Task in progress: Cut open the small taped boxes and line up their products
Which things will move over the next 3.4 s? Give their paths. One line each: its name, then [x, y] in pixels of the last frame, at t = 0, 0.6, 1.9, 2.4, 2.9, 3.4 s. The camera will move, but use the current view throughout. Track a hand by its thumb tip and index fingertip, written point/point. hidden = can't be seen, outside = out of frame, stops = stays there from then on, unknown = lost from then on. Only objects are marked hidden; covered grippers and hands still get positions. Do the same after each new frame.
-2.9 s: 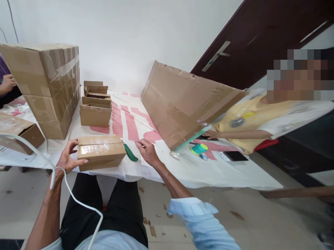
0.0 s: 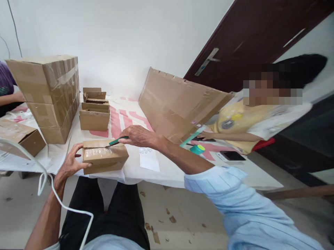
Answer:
small taped cardboard box: [105, 156] [103, 156] [87, 146] [93, 149] [100, 154] [102, 154]
green utility knife: [118, 140] [143, 132] [132, 153] stops
left hand: [91, 163]/[87, 145] [88, 163]/[86, 144] [76, 155]/[69, 134] [81, 158]/[74, 137] [87, 166]/[82, 140] [91, 166]/[84, 140]
right hand: [116, 140]/[120, 143] [143, 133]/[139, 135] [143, 157]/[140, 153] [148, 161]/[145, 159] [109, 150]/[107, 144] [115, 165]/[111, 165]

